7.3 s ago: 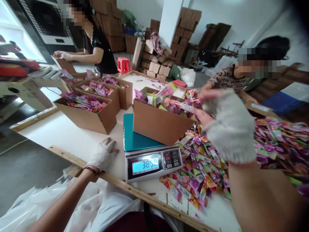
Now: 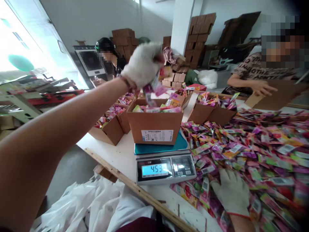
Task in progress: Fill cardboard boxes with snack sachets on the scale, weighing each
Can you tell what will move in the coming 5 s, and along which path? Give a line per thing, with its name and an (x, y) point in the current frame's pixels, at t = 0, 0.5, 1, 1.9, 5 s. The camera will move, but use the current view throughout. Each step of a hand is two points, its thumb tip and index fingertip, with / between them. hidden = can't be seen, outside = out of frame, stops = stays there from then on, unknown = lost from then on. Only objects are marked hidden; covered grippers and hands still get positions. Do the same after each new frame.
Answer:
right hand: (213, 174)/(221, 169) (222, 177)/(223, 175) (224, 123)/(227, 124) (239, 174)/(237, 172) unknown

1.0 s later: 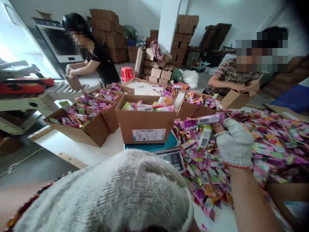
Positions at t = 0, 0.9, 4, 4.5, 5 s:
open cardboard box of sachets: (146, 121) (146, 121) (146, 121) (91, 128) (86, 131)
open cardboard box of sachets: (196, 106) (196, 106) hidden (163, 121) (163, 121)
left hand: outside (115, 181)/(115, 176) (102, 163)/(103, 166) (108, 138)/(102, 125) (90, 140)/(89, 134)
right hand: (212, 123)/(213, 124) (219, 166)/(217, 164) unknown

